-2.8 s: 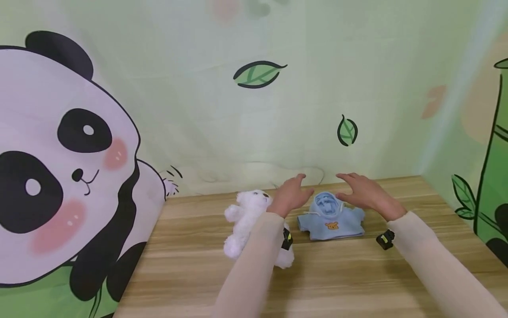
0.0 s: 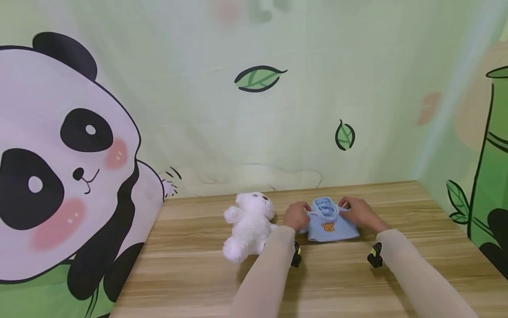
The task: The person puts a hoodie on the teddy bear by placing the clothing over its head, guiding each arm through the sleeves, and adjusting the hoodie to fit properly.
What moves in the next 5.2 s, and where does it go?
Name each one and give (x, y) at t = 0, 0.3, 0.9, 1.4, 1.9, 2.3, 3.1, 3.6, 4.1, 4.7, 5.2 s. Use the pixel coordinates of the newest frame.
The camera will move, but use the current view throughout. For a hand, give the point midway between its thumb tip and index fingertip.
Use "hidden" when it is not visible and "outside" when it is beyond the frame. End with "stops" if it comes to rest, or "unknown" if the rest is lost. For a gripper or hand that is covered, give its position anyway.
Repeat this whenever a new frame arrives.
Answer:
white plush teddy bear: (252, 229) (252, 229) (252, 229) (252, 229) (252, 229) (252, 229) (252, 229) (252, 229) (254, 240) (287, 241) (292, 240)
small light blue hoodie: (328, 223) (326, 216) (321, 198) (307, 190) (288, 192) (274, 200) (260, 215) (261, 218) (259, 219) (282, 218) (289, 218)
left hand: (301, 210) (299, 205) (293, 188) (278, 180) (263, 179) (253, 183) (242, 196) (239, 205) (236, 208) (256, 211) (262, 213)
right hand: (330, 205) (329, 200) (328, 184) (316, 175) (299, 180) (287, 188) (274, 203) (274, 213) (271, 218) (295, 209) (302, 208)

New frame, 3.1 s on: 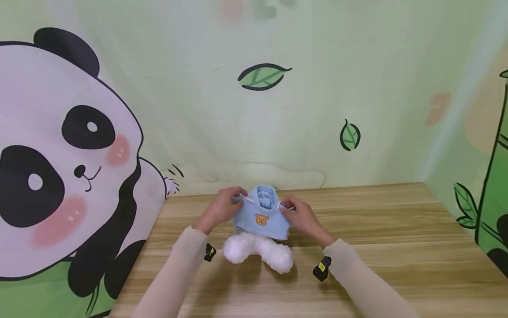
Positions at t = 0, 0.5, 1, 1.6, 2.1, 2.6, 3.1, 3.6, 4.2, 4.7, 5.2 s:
white plush teddy bear: (256, 245) (256, 245) (255, 247) (291, 248) (295, 246) (291, 237) stops
small light blue hoodie: (262, 216) (263, 218) (261, 219) (284, 218) (292, 219) (290, 218) (290, 218) (289, 217) (291, 216) (291, 214) (292, 204)
left hand: (244, 196) (241, 205) (238, 207) (258, 210) (264, 213) (263, 207) (277, 227) (279, 225) (278, 218) (276, 218) (277, 196)
right hand: (276, 203) (276, 213) (272, 218) (297, 210) (304, 208) (305, 209) (303, 209) (289, 225) (294, 213) (297, 215) (295, 196)

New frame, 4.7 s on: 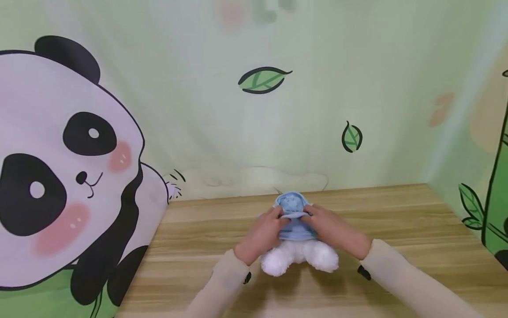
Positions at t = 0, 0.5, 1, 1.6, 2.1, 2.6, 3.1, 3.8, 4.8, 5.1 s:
white plush teddy bear: (297, 246) (297, 246) (297, 246) (297, 246) (297, 246) (297, 246) (297, 246) (297, 246) (308, 226) (302, 230)
small light blue hoodie: (294, 217) (295, 207) (295, 197) (296, 189) (293, 175) (294, 180) (294, 184) (295, 185) (297, 192) (295, 191)
left hand: (279, 221) (279, 199) (278, 187) (280, 177) (282, 171) (286, 184) (284, 183) (283, 183) (287, 201) (284, 202)
right hand: (300, 218) (298, 199) (295, 188) (295, 176) (291, 168) (295, 180) (294, 183) (295, 184) (297, 201) (293, 202)

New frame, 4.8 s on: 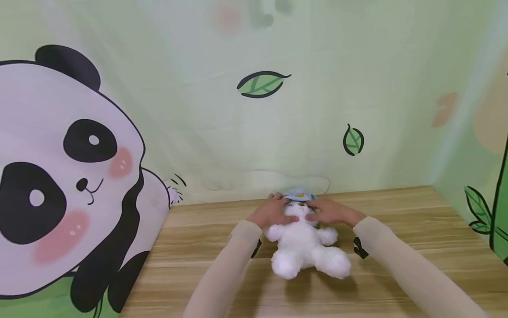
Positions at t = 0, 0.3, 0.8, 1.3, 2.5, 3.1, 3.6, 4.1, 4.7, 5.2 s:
small light blue hoodie: (298, 196) (296, 196) (296, 199) (294, 200) (292, 204) (289, 202) (289, 202) (289, 203) (289, 205) (291, 207)
left hand: (289, 205) (285, 207) (283, 206) (282, 211) (272, 214) (274, 213) stops

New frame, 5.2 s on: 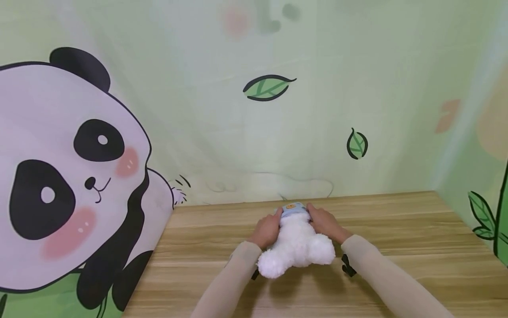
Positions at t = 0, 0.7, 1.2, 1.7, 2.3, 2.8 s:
left hand: (276, 212) (276, 218) (276, 215) (278, 215) (275, 216) (285, 218)

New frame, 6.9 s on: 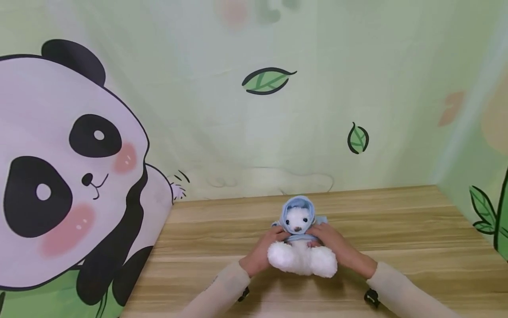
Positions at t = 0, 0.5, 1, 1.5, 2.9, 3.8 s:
white plush teddy bear: (300, 246) (298, 242) (298, 242) (299, 241) (289, 237) (295, 238)
small light blue hoodie: (299, 234) (297, 231) (297, 229) (297, 226) (306, 207) (296, 209)
left hand: (287, 235) (283, 236) (282, 235) (283, 235) (270, 214) (275, 219)

